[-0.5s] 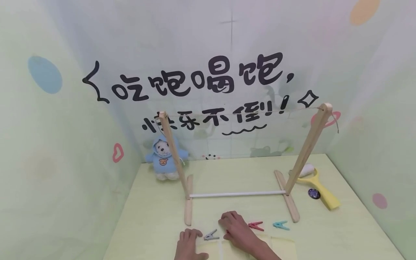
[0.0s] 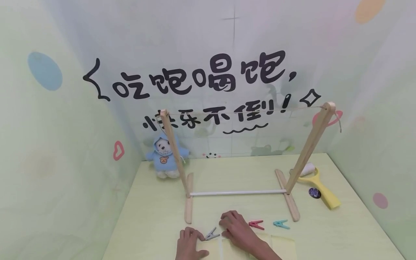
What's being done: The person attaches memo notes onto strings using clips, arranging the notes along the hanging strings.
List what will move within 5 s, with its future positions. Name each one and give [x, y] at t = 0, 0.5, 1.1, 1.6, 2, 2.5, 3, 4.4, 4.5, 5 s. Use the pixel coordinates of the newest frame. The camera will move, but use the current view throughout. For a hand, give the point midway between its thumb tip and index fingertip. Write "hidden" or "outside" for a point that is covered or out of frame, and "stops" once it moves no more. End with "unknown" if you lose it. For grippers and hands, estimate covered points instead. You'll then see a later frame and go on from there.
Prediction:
gray clothespin: [212, 235] [212, 236] [213, 230] [213, 228] [213, 228] [213, 227] [221, 220] [219, 106] [219, 105] [212, 108]
yellow memo note: [210, 249] [210, 249] [208, 246] [206, 246] [206, 247] [192, 232] [200, 221] [208, 132] [208, 130] [208, 126]
left hand: [207, 248] [207, 249] [203, 244] [203, 243] [201, 243] [189, 232] [195, 219] [198, 129] [197, 127] [198, 122]
right hand: [222, 232] [218, 237] [219, 231] [216, 229] [216, 233] [219, 231] [221, 218] [222, 99] [220, 98] [212, 101]

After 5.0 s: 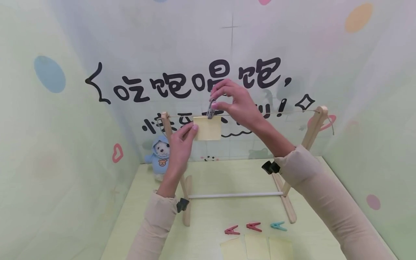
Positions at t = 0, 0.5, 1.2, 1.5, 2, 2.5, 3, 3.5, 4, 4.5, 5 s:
gray clothespin: [211, 110] [206, 114] [203, 119] stops
yellow memo note: [233, 250] [233, 250] [233, 250] [233, 250] [233, 250] [233, 250] [233, 250] [236, 242] [235, 245] [232, 243] [230, 241]
left hand: [197, 124] [195, 124] [196, 129] [197, 134] [201, 165] [222, 238] [226, 242] [227, 244] [226, 249] [222, 244] [221, 242]
right hand: [212, 103] [205, 108] [205, 111] [241, 133] [265, 178] [250, 217] [240, 231] [240, 232] [239, 233] [239, 234] [238, 226]

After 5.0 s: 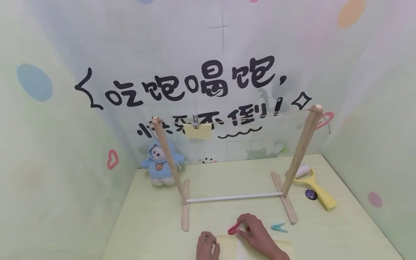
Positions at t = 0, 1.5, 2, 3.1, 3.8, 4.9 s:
red clothespin: [234, 229] [243, 125] [238, 111] [229, 121] stops
yellow memo note: [228, 247] [232, 154] [233, 138] [231, 137] [230, 137] [228, 135]
left hand: [220, 246] [222, 154] [224, 136] [222, 134] [220, 136] [231, 178]
right hand: [237, 230] [249, 121] [244, 104] [230, 116] [259, 119] [289, 201]

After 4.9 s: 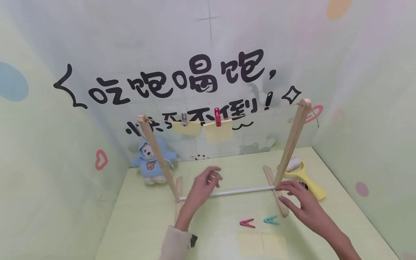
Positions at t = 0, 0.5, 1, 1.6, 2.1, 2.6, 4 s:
red clothespin: [247, 223] [247, 223] [247, 223] [250, 223] [250, 223] [250, 220] [258, 174]
yellow memo note: [250, 244] [250, 244] [250, 244] [252, 243] [251, 242] [247, 242] [247, 188]
left hand: [222, 176] [247, 234] [247, 237] [247, 240] [244, 239] [241, 235] [241, 196]
right hand: [280, 197] [272, 212] [257, 222] [255, 226] [257, 225] [256, 221] [262, 172]

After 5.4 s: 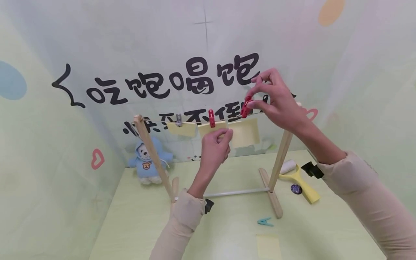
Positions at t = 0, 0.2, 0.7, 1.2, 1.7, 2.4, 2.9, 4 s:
red clothespin: [246, 108] [245, 109] [243, 114] stops
left hand: [235, 132] [235, 131] [234, 130] [234, 131] [236, 140] [249, 187] [267, 242] [266, 247]
right hand: [248, 101] [247, 103] [244, 110] [247, 107] [287, 142] [279, 214] [275, 225] [270, 225]

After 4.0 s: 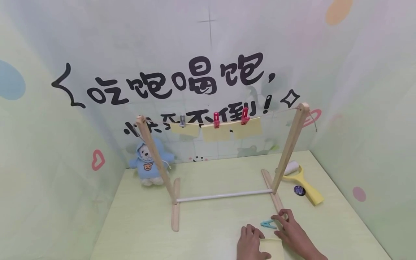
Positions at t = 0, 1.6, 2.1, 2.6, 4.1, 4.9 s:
teal clothespin: [268, 225] [270, 226] [274, 225] [276, 223] [305, 148] [284, 103]
yellow memo note: [273, 248] hidden [268, 247] hidden [279, 163] [284, 131]
right hand: [274, 227] [278, 227] [279, 224] [281, 221] [300, 140] [282, 95]

